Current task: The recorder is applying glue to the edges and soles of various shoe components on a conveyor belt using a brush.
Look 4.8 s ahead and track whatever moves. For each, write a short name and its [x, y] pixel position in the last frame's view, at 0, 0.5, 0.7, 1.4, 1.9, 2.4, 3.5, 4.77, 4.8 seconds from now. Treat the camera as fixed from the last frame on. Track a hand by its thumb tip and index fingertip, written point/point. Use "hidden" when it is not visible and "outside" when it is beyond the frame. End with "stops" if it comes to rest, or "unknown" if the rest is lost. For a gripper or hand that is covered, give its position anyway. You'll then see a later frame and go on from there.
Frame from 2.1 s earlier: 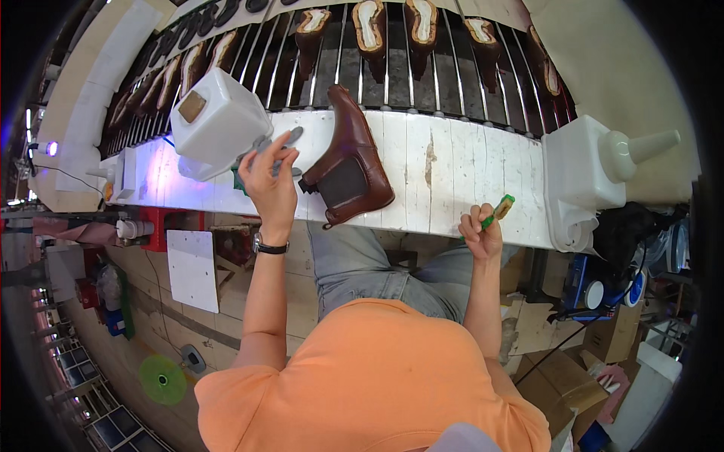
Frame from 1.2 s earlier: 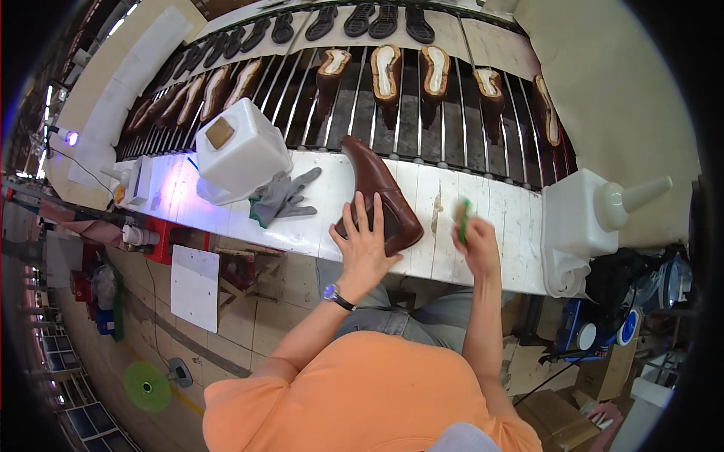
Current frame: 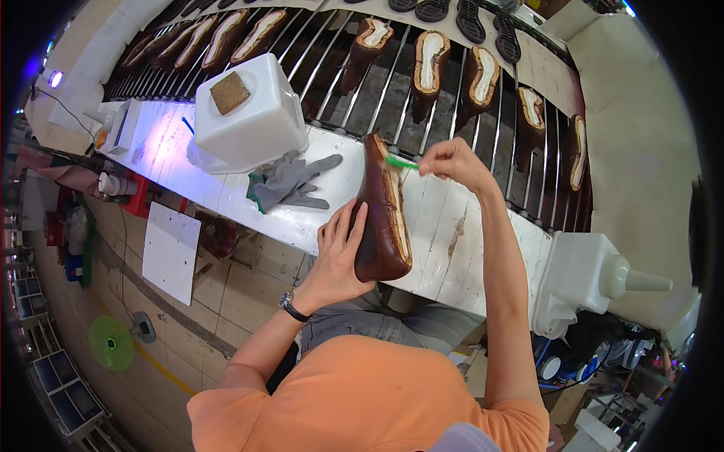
green glue brush: [406, 164] [409, 179] [442, 199] [492, 294] [489, 302] [504, 295] [520, 303] [547, 332] [547, 333]
brown leather ankle boot: [383, 214] [381, 213] [371, 209] [362, 50] [310, 30] [286, 42] [286, 42] hidden hidden
brown leather ankle boot: [369, 45] [369, 45] [369, 45] [369, 45] [369, 45] [363, 34] [409, 221] [359, 234] [358, 235]
right hand: [419, 166]/[423, 169] [423, 182]/[426, 181] [450, 205]/[451, 205] [489, 297]/[478, 299] [489, 304]/[475, 308] [495, 296]/[489, 300] [518, 319]/[519, 314] [544, 341]/[544, 339] [544, 343]/[544, 340]

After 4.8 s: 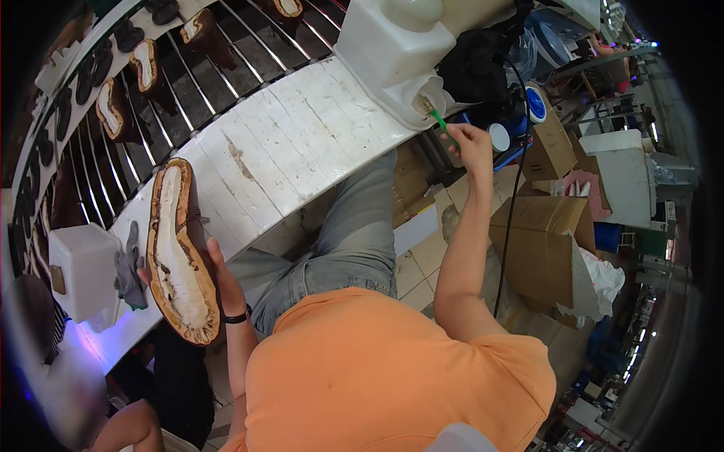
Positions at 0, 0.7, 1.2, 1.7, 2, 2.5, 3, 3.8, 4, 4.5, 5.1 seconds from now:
green glue brush: [438, 119] [243, 231] [239, 193] [226, 141] [232, 155] [240, 195] [274, 237] [240, 219] [257, 253] [203, 201] [181, 126]
brown leather ankle boot: [183, 251] [241, 229] [251, 224] [250, 223] [249, 222] [248, 220] [248, 221] [249, 217] [255, 228] [237, 190] [242, 165]
left hand: [211, 241]/[177, 239] [237, 227]/[198, 216] [270, 219]/[209, 234] unknown
right hand: [446, 128]/[445, 127] [265, 225]/[255, 217] [258, 197]/[259, 192] [245, 144]/[255, 143] [252, 153]/[257, 156] [258, 194]/[262, 193] [279, 225]/[279, 216] [264, 220]/[265, 215] [275, 249]/[268, 239] [232, 188]/[218, 175] [213, 117]/[214, 103]

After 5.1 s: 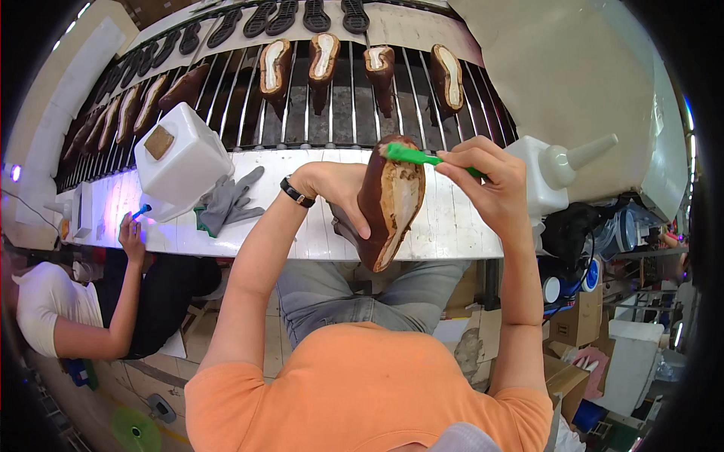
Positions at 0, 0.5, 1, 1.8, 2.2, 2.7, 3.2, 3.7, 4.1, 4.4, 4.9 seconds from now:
green glue brush: [416, 156] [400, 217] [529, 251] [528, 253] [439, 207] [421, 186] [437, 130] [434, 199] [422, 273] [427, 203] [420, 222]
brown leather ankle boot: [391, 201] [359, 182] [343, 197] [322, 220] [373, 228] [389, 228] [393, 229] [387, 243] [379, 229] stops
left hand: [365, 239]/[395, 210] [342, 220]/[362, 178] [324, 165]/[347, 168] [297, 190]/[335, 195] [341, 187]/[368, 191] [376, 207]/[377, 183] [398, 231]/[382, 185] [384, 209]/[390, 190] [366, 193]/[377, 181] [364, 185]/[378, 178] [363, 175]/[377, 177]
right hand: [443, 171]/[449, 164] [418, 218]/[426, 212] [530, 267]/[534, 268] [531, 264]/[522, 259] [461, 225]/[461, 215] [439, 204]/[440, 194] [459, 152]/[459, 144] [459, 204]/[461, 194] [445, 268]/[446, 258] [450, 217]/[450, 215] [446, 229]/[447, 224]

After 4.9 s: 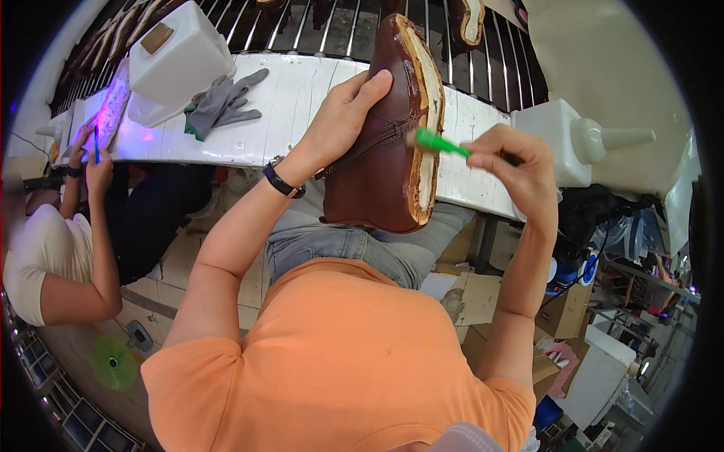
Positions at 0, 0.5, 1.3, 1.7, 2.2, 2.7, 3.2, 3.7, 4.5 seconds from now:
green glue brush: [441, 144] [440, 195] [436, 190] [416, 130] [432, 186] [479, 177] [372, 136] [397, 184] [489, 190]
brown leather ankle boot: [390, 136] [388, 165] [392, 224] [394, 190] [371, 143] [329, 115] [322, 119] [321, 108] [518, 23]
left hand: [384, 74]/[398, 87] [400, 97]/[414, 121] [425, 215]/[449, 252] [411, 148]/[433, 172] [373, 74]/[390, 101] [323, 174]/[296, 110] [303, 181]/[300, 114] [303, 172]/[289, 99] [525, 39]/[518, 35]
right hand: [470, 158]/[471, 152] [466, 197]/[467, 185] [454, 188]/[451, 172] [453, 151]/[455, 139] [462, 183]/[461, 173] [478, 186]/[464, 183] [392, 149]/[391, 146] [413, 187]/[410, 182] [491, 200]/[475, 196]

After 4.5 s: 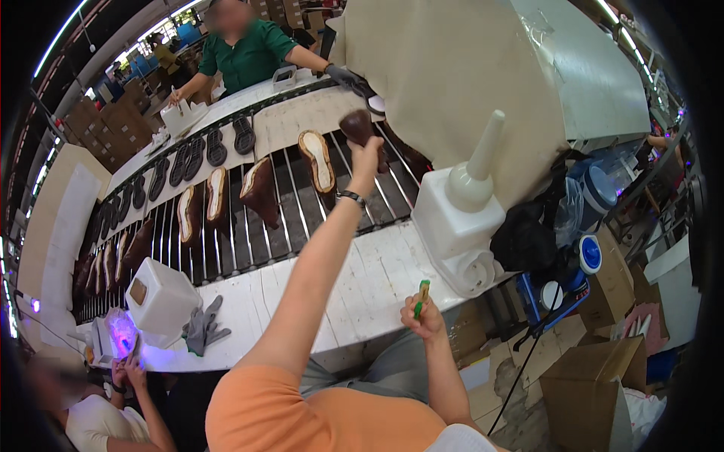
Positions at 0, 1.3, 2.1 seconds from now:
green glue brush: [422, 298] [420, 291] [485, 278]
brown leather ankle boot: [361, 133] [374, 157] [374, 157]
brown leather ankle boot: [217, 200] [216, 196] [273, 296]
left hand: [375, 143]/[371, 141] [225, 211]/[202, 205] [277, 314]/[262, 296]
right hand: [426, 306]/[413, 311] [422, 302]/[416, 301] [495, 290]/[500, 288]

